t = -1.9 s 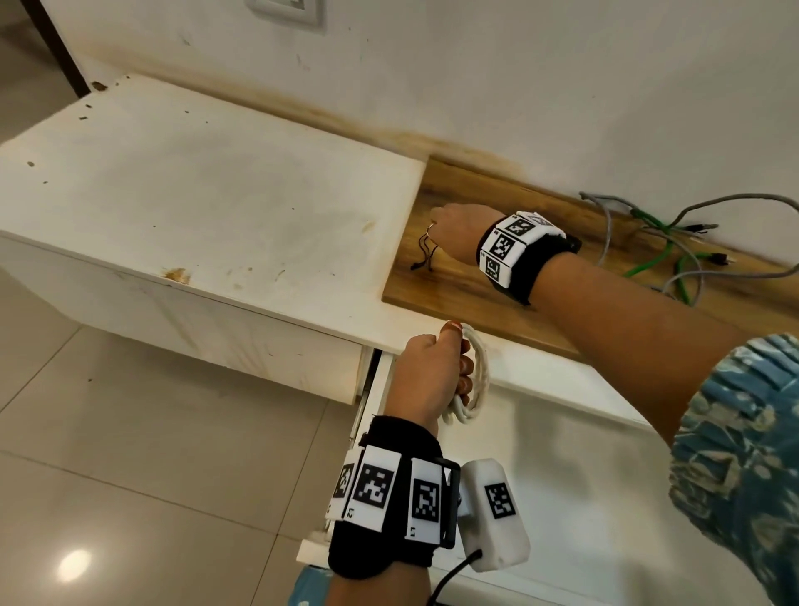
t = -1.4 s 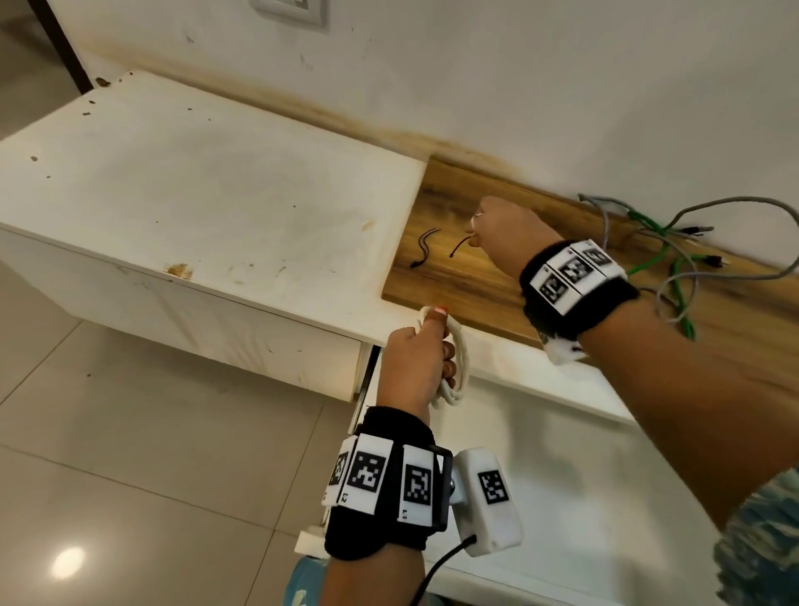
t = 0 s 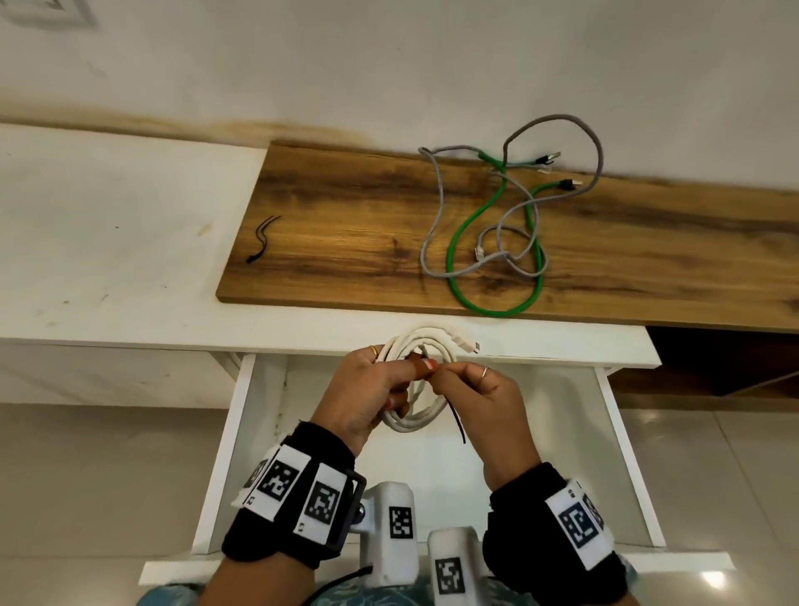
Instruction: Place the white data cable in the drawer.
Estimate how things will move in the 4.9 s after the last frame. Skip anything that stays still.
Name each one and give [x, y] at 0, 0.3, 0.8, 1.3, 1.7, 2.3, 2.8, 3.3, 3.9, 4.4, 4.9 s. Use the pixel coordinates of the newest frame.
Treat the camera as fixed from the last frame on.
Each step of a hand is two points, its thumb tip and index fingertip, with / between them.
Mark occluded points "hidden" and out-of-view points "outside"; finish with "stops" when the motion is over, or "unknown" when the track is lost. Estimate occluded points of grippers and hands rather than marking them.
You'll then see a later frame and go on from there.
coiled white data cable: [418, 377] [417, 376] [409, 372] [444, 367] [442, 367] [441, 367] [408, 395] [409, 407] [426, 402] [422, 402] [418, 402]
black zip tie: [456, 419] [454, 420] [448, 414] [422, 353] [416, 341] [416, 338] [407, 367] [413, 356] [444, 354] [433, 352] [426, 350]
left hand: [433, 365]/[422, 364] [423, 364]/[416, 359] [424, 354]/[414, 361] [462, 372]/[438, 322] [448, 364]/[425, 311] [421, 346]/[419, 341] [403, 346]/[410, 346] [409, 350]/[411, 352] [417, 347]/[421, 348] [421, 348]/[423, 348] [423, 349]/[423, 344]
right hand: [432, 370]/[426, 378] [426, 374]/[430, 392] [424, 368]/[424, 386] [438, 375]/[419, 377] [426, 370]/[405, 371] [425, 361]/[408, 367] [422, 367]/[416, 363] [426, 363]/[420, 349] [444, 344]/[450, 328] [442, 347]/[434, 335] [436, 355]/[435, 349]

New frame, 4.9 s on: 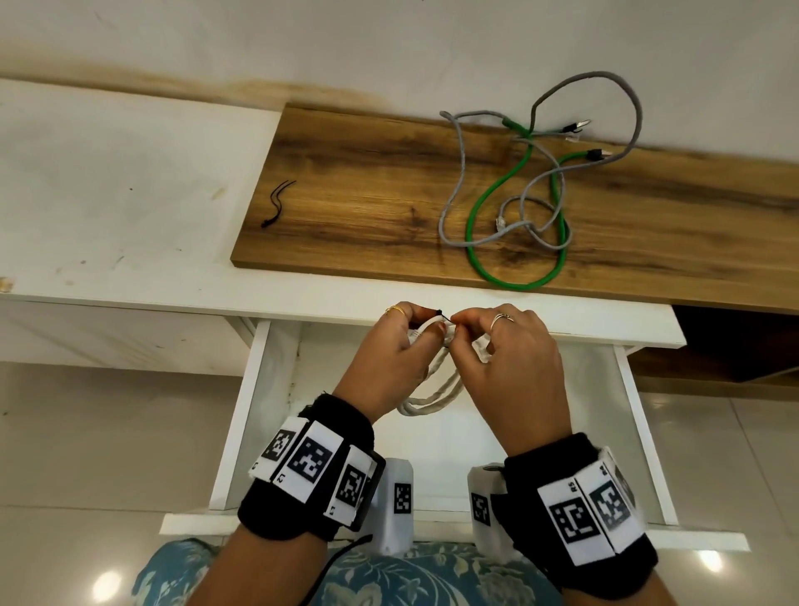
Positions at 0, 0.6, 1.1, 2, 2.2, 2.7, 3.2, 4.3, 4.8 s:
black zip tie: [446, 320] [444, 317] [440, 318] [443, 323] [443, 322] [442, 323] [459, 333] [461, 331] [456, 334]
left hand: [443, 318]/[443, 314] [441, 316]/[441, 312] [440, 316]/[437, 314] [443, 325]/[440, 318] [444, 327]/[439, 310] [448, 329]/[426, 285] [455, 330]/[421, 287] [435, 317]/[420, 301] [434, 319]/[442, 316]
right hand: [456, 325]/[455, 320] [458, 322]/[456, 312] [450, 326]/[451, 315] [451, 328]/[453, 322] [451, 328]/[452, 320] [456, 324]/[454, 315] [467, 332]/[453, 323] [456, 316]/[471, 296] [460, 321]/[456, 302]

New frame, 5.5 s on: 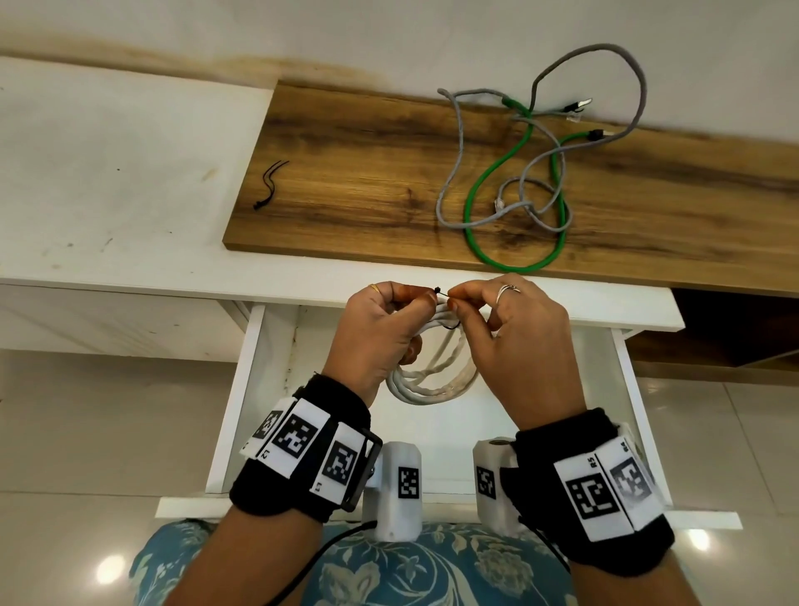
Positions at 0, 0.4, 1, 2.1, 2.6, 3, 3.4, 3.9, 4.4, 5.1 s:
coiled white data cable: [434, 359] [434, 358] [434, 358] [425, 376] [447, 388] [436, 367] [432, 371] [433, 378] [426, 394] [436, 387]
black zip tie: [444, 302] [444, 299] [444, 297] [445, 332] [476, 339] [454, 324] [454, 328] [457, 325] [450, 347] [461, 330]
left hand: [430, 295]/[434, 300] [431, 294]/[432, 300] [433, 297]/[434, 299] [445, 318]/[438, 325] [479, 363]/[471, 346] [460, 335]/[452, 322] [460, 337]/[452, 322] [461, 344]/[452, 323] [461, 369]/[445, 332] [469, 349]/[446, 336]
right hand: [460, 300]/[456, 289] [462, 295]/[459, 287] [461, 298]/[459, 288] [448, 312]/[440, 311] [478, 298]/[472, 296] [465, 302]/[457, 302] [467, 298]/[458, 299] [460, 309]/[452, 300] [446, 326]/[443, 323] [461, 307]/[458, 300]

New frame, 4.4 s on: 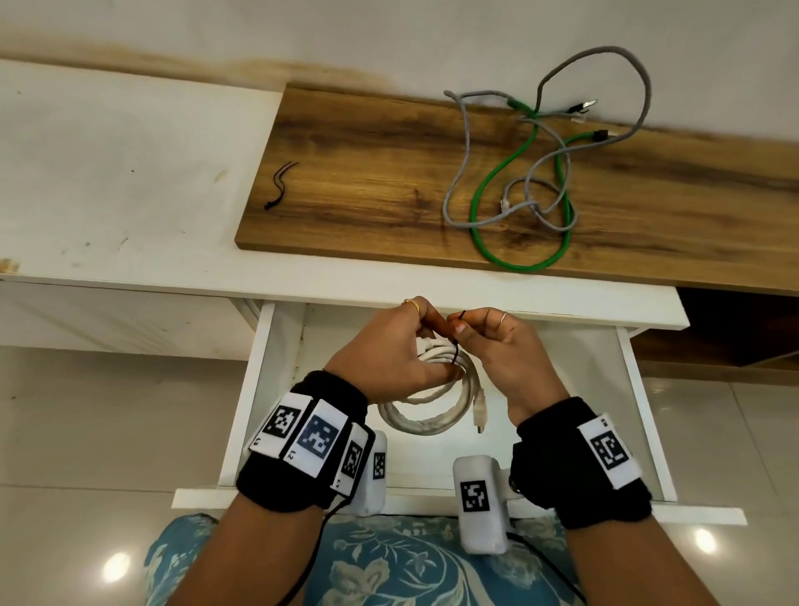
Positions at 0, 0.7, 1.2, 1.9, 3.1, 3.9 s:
coiled white data cable: [432, 389] [441, 382] [447, 360] [437, 318] [391, 415] [371, 437]
black zip tie: [456, 344] [466, 326] [451, 287] [375, 294] [387, 447] [356, 462]
left hand: [467, 365]/[450, 328] [474, 345]/[452, 332] [458, 319]/[450, 306] [406, 306]/[392, 299] [215, 260]/[219, 266] [196, 248]/[200, 255]
right hand: [451, 323]/[448, 320] [466, 304]/[464, 297] [479, 298]/[460, 292] [464, 314]/[456, 307] [392, 402]/[388, 395] [371, 430]/[373, 403]

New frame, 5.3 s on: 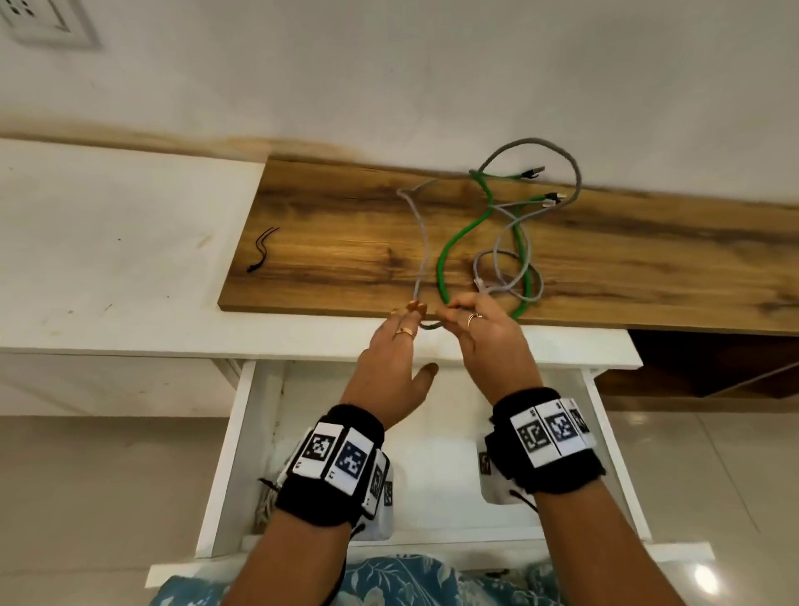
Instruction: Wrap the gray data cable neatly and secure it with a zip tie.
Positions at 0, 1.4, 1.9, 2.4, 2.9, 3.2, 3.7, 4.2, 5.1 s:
gray data cable: [497, 237] [485, 271] [449, 278] [408, 275] [408, 261] [402, 260] [387, 270] [398, 269] [392, 274]
green data cable: [487, 244] [487, 244] [487, 244] [487, 244] [458, 241] [486, 227] [498, 236] [539, 217] [526, 247]
left hand: [432, 361]/[419, 306] [406, 365]/[447, 346] [444, 302]/[469, 314] [425, 302]/[431, 298] [441, 309]/[439, 305] [435, 311]/[429, 305] [420, 303]/[417, 301] [411, 309]/[416, 307] [408, 324]/[416, 320]
right hand: [447, 320]/[440, 309] [595, 270]/[584, 245] [543, 313]/[528, 301] [494, 304]/[484, 298] [465, 206]/[473, 205] [512, 182]/[502, 191] [537, 184]/[530, 191] [613, 189]/[605, 190] [548, 240]/[537, 242]

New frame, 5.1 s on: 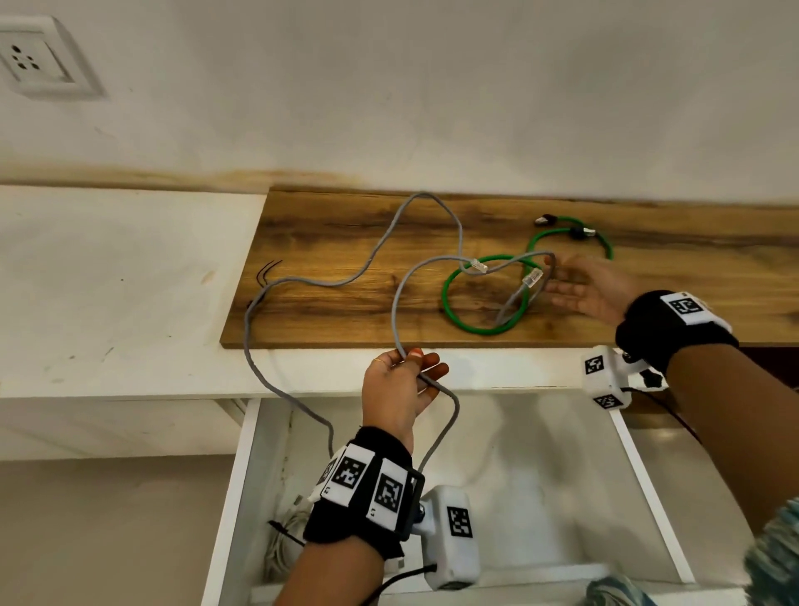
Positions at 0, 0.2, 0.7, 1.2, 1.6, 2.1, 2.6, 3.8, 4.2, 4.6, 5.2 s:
bunch of black zip ties: [263, 279] [263, 279] [263, 279] [263, 279] [263, 279] [263, 279] [263, 279] [263, 279] [349, 287] [287, 282] [267, 279]
gray data cable: [396, 306] [403, 309] [404, 310] [426, 319] [428, 308] [454, 307] [466, 367] [511, 351] [503, 352] [480, 362] [493, 360]
left hand: [416, 355]/[424, 352] [420, 356]/[427, 355] [414, 351]/[417, 345] [433, 350]/[430, 337] [437, 345]/[431, 326] [469, 367]/[478, 360] [506, 425]/[509, 429] [325, 313]/[314, 295] [343, 289]/[338, 286] [278, 294]/[276, 304] [287, 292]/[268, 306]
right hand: [557, 260]/[545, 261] [538, 304]/[534, 290] [558, 239]/[545, 231] [553, 231]/[516, 222] [555, 188]/[565, 182] [599, 192]/[591, 173] [544, 386]/[546, 391] [783, 345]/[736, 375] [765, 340]/[722, 372] [755, 340]/[716, 371] [728, 338]/[696, 369]

